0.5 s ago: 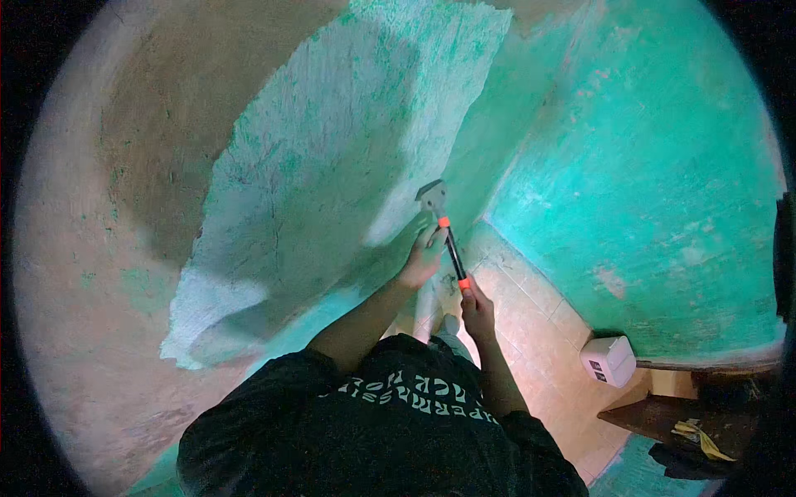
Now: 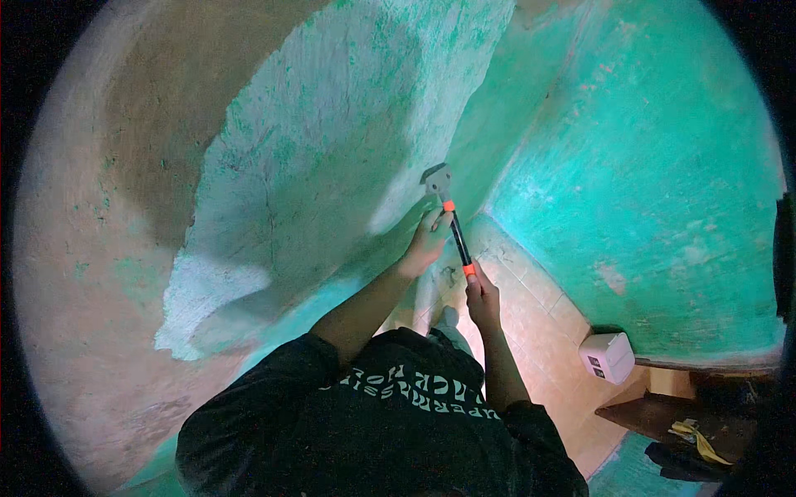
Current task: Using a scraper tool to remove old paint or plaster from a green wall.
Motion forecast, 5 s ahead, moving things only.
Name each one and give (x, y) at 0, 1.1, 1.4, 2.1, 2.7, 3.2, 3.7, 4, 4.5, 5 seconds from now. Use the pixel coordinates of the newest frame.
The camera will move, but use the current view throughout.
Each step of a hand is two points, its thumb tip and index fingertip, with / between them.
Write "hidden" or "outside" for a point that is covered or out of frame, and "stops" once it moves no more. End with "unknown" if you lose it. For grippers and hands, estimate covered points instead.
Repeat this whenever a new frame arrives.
scraper with black and orange handle: (454, 224) (448, 223) (444, 222) (451, 219) (453, 211) (460, 194) (461, 194) (459, 192) (464, 188) (469, 179)
left hand: (448, 217)/(450, 217) (440, 211)/(443, 214) (440, 217)/(440, 216) (447, 207)/(446, 208) (452, 202)/(453, 204) (455, 188)/(454, 186) (455, 186)/(457, 186) (453, 187)/(455, 184) (457, 178)/(459, 182) (460, 171)/(461, 171)
right hand: (469, 278)/(469, 266) (464, 273)/(466, 256) (461, 275)/(463, 260) (465, 271)/(469, 253) (469, 267)/(468, 251) (472, 257)/(474, 236) (476, 254)/(480, 233) (473, 253)/(476, 233) (477, 249)/(479, 228) (482, 242)/(483, 220)

